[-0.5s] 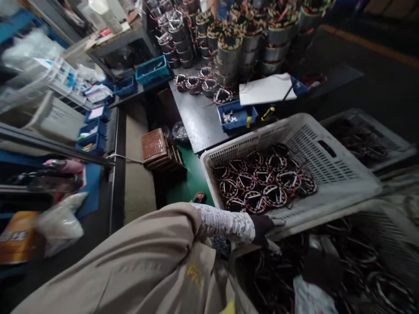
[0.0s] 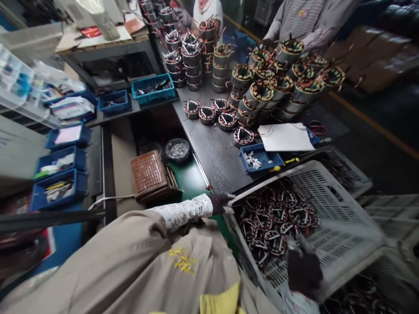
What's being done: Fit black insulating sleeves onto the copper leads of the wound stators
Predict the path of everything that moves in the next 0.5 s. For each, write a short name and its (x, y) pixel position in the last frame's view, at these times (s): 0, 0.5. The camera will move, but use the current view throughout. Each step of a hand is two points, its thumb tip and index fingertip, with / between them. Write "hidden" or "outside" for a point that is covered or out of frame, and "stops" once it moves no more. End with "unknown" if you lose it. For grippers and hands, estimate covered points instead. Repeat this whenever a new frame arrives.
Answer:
left hand: (231, 210)/(235, 198) (208, 156)/(207, 145)
right hand: (289, 230)/(283, 229) (246, 140)/(243, 133)

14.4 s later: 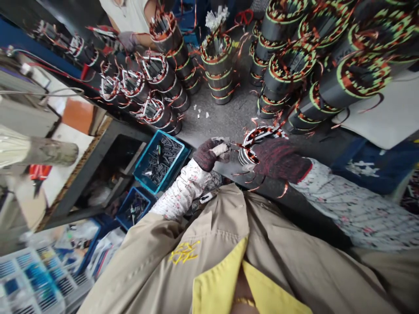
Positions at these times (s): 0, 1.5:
black insulating sleeve: (230, 146) (241, 146)
left hand: (233, 145)/(226, 144) (225, 153)/(235, 146)

